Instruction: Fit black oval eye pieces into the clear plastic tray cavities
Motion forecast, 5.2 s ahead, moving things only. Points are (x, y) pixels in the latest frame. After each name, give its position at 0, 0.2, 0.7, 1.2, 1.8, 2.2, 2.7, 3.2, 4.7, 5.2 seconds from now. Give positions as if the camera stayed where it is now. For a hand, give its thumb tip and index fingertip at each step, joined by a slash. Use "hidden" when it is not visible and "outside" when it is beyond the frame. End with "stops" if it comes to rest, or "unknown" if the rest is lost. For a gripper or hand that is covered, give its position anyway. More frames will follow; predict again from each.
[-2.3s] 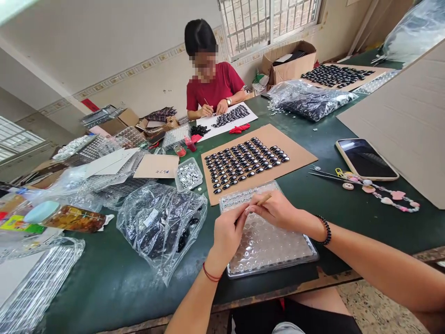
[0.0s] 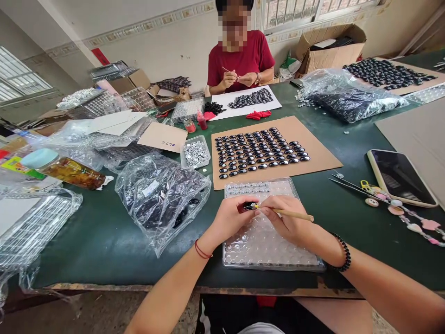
wooden applicator stick with yellow tip: (285, 212) (282, 210) (280, 204) (261, 194) (270, 166) (296, 125) (300, 121) (288, 140) (289, 208) (290, 211)
black oval eye piece: (248, 205) (249, 204) (249, 204) (249, 201) (263, 174) (293, 134) hidden hidden hidden hidden
black oval eye piece: hidden hidden hidden hidden hidden hidden hidden (189, 200) (245, 211) (239, 205)
left hand: (258, 211)/(260, 202) (258, 211)/(260, 202) (258, 208)/(261, 203) (257, 204)/(258, 199) (249, 198)/(244, 189) (231, 193)/(231, 191) (191, 208)/(184, 204) (193, 191)/(199, 190) (256, 208)/(257, 218) (252, 201)/(251, 210)
right hand: (264, 209)/(263, 214) (263, 207)/(262, 212) (260, 205)/(262, 211) (256, 202)/(257, 198) (265, 173)/(264, 173) (293, 132)/(294, 132) (299, 125)/(296, 131) (282, 140)/(269, 157) (264, 211)/(265, 214) (270, 211)/(271, 215)

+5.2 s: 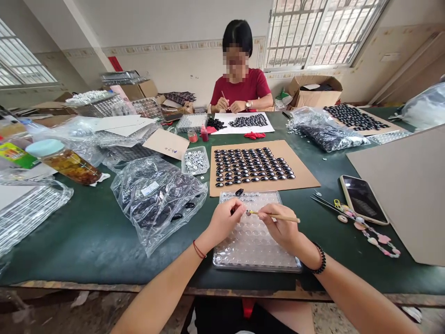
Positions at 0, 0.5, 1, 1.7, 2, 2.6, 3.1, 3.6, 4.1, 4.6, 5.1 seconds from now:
wooden applicator stick with yellow tip: (276, 216) (288, 206) (303, 193) (332, 163) (318, 161) (316, 158) (315, 158) (315, 159) (313, 159) (302, 182) (291, 202)
black oval eye piece: (234, 209) (235, 213) (226, 203) (284, 234) hidden hidden hidden hidden hidden (257, 216) (243, 212)
small silver rhinestone: (248, 212) (254, 208) (266, 198) hidden hidden hidden hidden hidden hidden hidden (260, 206)
left hand: (245, 206)/(244, 215) (251, 209)/(252, 207) (240, 202)/(240, 198) (300, 245)/(293, 230) (307, 267)/(299, 253) (308, 268)/(300, 258) (311, 267)/(303, 261) (311, 268)/(303, 263) (315, 274)/(309, 261) (261, 210)/(263, 211) (256, 213)/(256, 207)
right hand: (260, 214)/(260, 220) (273, 203)/(271, 211) (293, 188)/(285, 196) (325, 159)/(314, 166) (321, 160)/(309, 161) (319, 160)/(307, 157) (320, 160)/(308, 155) (320, 160)/(306, 160) (315, 162)/(304, 162) (296, 178)/(289, 189) (278, 200)/(275, 207)

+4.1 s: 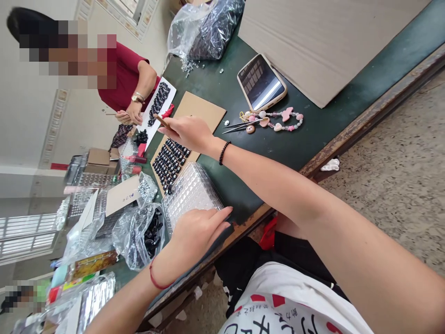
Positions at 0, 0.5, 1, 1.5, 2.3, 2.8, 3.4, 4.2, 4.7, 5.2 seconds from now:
wooden applicator stick with yellow tip: (164, 123) (153, 169) (165, 192) (162, 211) (159, 205) (165, 217) (165, 208) (159, 215) (157, 224) (166, 224)
black oval eye piece: hidden (157, 225) (161, 222) (164, 225) (161, 227) (159, 228) (157, 226) (167, 226) (173, 218) (173, 219)
small silver rhinestone: hidden hidden (161, 210) (155, 221) (152, 217) (157, 224) (159, 219) (151, 226) (149, 230) (166, 222)
left hand: (227, 224)/(230, 211) (159, 216)/(159, 216) (163, 218)/(168, 209) (164, 218)/(173, 216) (155, 218)/(168, 233) (157, 221)/(169, 225) (154, 221)/(166, 218) (169, 220)/(177, 221) (175, 220)/(178, 209) (175, 220)/(178, 210)
right hand: (161, 128)/(168, 129) (139, 176)/(159, 181) (159, 199)/(168, 203) (158, 215)/(163, 219) (155, 210)/(159, 212) (160, 222)/(165, 225) (161, 213)/(166, 216) (154, 219)/(159, 223) (148, 229)/(160, 229) (158, 228)/(167, 229)

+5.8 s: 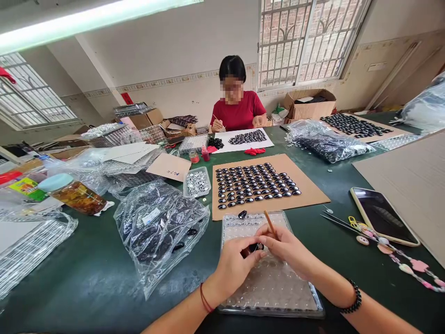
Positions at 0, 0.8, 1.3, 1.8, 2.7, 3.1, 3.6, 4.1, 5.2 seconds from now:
wooden applicator stick with yellow tip: (271, 226) (274, 221) (274, 210) (285, 163) (268, 202) (265, 215) (275, 217) (285, 219) (286, 221)
black oval eye piece: (255, 247) (254, 236) (257, 223) (281, 169) hidden hidden hidden hidden hidden
black oval eye piece: (242, 214) (242, 214) (242, 214) (241, 212) (233, 218) (243, 221) (233, 215) (233, 224) (240, 223)
left hand: (266, 252)/(266, 243) (250, 246)/(260, 240) (234, 219)/(237, 222) (245, 213)/(246, 209) (245, 217)/(242, 221) (256, 216)/(260, 221) (242, 208)/(242, 217) (249, 219)/(251, 222) (252, 224)/(255, 227)
right hand: (257, 237)/(257, 239) (261, 233)/(261, 233) (259, 220)/(258, 219) (281, 165)/(281, 164) (263, 201)/(265, 209) (257, 216)/(259, 222) (263, 213)/(261, 217) (270, 215)/(265, 219) (269, 220)/(266, 220)

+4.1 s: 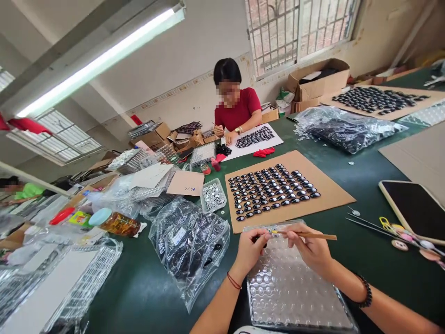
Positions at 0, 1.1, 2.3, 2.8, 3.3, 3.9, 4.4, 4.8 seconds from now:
wooden applicator stick with yellow tip: (306, 235) (307, 236) (290, 244) (282, 222) (301, 171) (300, 156) (284, 219) (287, 233)
black oval eye piece: (255, 238) (261, 236) (267, 236) (269, 236) hidden hidden hidden hidden
left hand: (270, 233)/(272, 234) (273, 237)/(277, 239) (275, 238)/(278, 234) (281, 241)/(280, 234) (262, 232)/(255, 220) (262, 223)/(263, 218) (260, 219)/(264, 221) (275, 234)/(278, 230)
right hand: (290, 231)/(286, 235) (290, 236)/(286, 236) (280, 241)/(280, 246) (276, 232)/(276, 229) (296, 180)/(295, 179) (296, 161)/(295, 166) (276, 220)/(282, 229) (279, 234)/(280, 240)

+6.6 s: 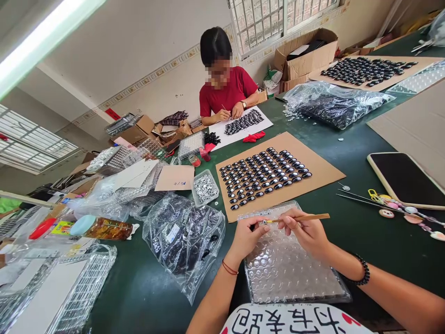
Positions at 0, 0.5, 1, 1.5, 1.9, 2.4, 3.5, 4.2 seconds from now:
wooden applicator stick with yellow tip: (299, 219) (304, 209) (298, 213) (298, 213) (305, 209) (303, 210) (291, 228) (287, 231)
black oval eye piece: (253, 226) (253, 226) (255, 229) (253, 226) (238, 202) (244, 212) (265, 225) (265, 227)
small silver rhinestone: (265, 222) (270, 216) (268, 219) (267, 220) (272, 214) (271, 216) (271, 224) (270, 227)
left hand: (271, 227)/(271, 221) (264, 219)/(265, 217) (270, 223)/(269, 216) (270, 223)/(267, 216) (237, 204)/(240, 201) (242, 206)/(250, 203) (276, 229)/(274, 221) (274, 231)/(276, 221)
right hand: (285, 218)/(281, 226) (293, 207)/(288, 215) (285, 211)/(283, 221) (285, 211)/(282, 220) (294, 205)/(288, 213) (291, 207)/(286, 215) (280, 226)/(280, 233) (278, 229)/(279, 234)

